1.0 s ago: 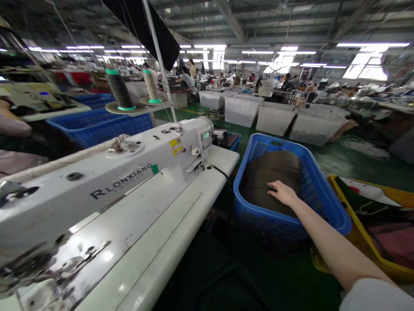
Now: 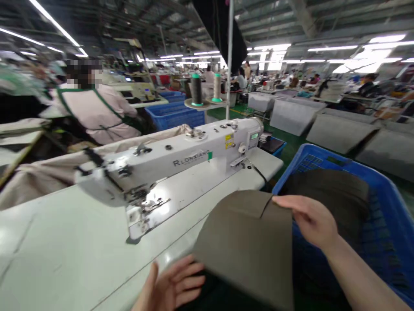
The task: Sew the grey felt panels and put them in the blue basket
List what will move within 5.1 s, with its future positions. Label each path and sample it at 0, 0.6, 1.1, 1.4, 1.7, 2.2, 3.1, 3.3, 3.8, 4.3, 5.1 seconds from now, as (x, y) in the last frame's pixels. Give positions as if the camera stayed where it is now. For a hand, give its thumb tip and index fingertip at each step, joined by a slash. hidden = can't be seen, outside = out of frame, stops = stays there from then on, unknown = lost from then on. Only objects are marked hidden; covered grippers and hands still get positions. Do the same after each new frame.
grey felt panel: (249, 246) outside (115, 294) (123, 285) (120, 282) (118, 281) (114, 269) (110, 264) (106, 246) (102, 229) (98, 213)
small thread snips: (267, 206) (132, 247) (150, 231) stops
right hand: (293, 210)/(281, 204) (152, 247)/(128, 246) (158, 228)/(141, 223) stops

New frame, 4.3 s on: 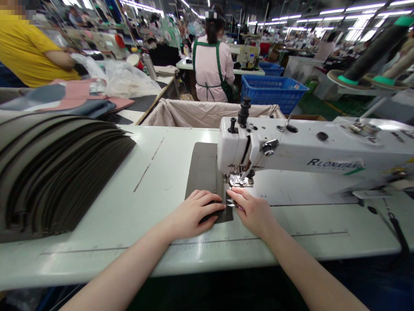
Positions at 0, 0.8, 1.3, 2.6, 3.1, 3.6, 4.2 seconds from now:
grey felt panel: (206, 180) (206, 163) (206, 154) hidden (204, 234) (200, 254) hidden
small thread snips: (234, 205) (234, 203) (234, 205) hidden (297, 282) (281, 279) (277, 271)
left hand: (216, 217)/(228, 209) (215, 205)/(224, 191) (218, 204)/(223, 184) unknown

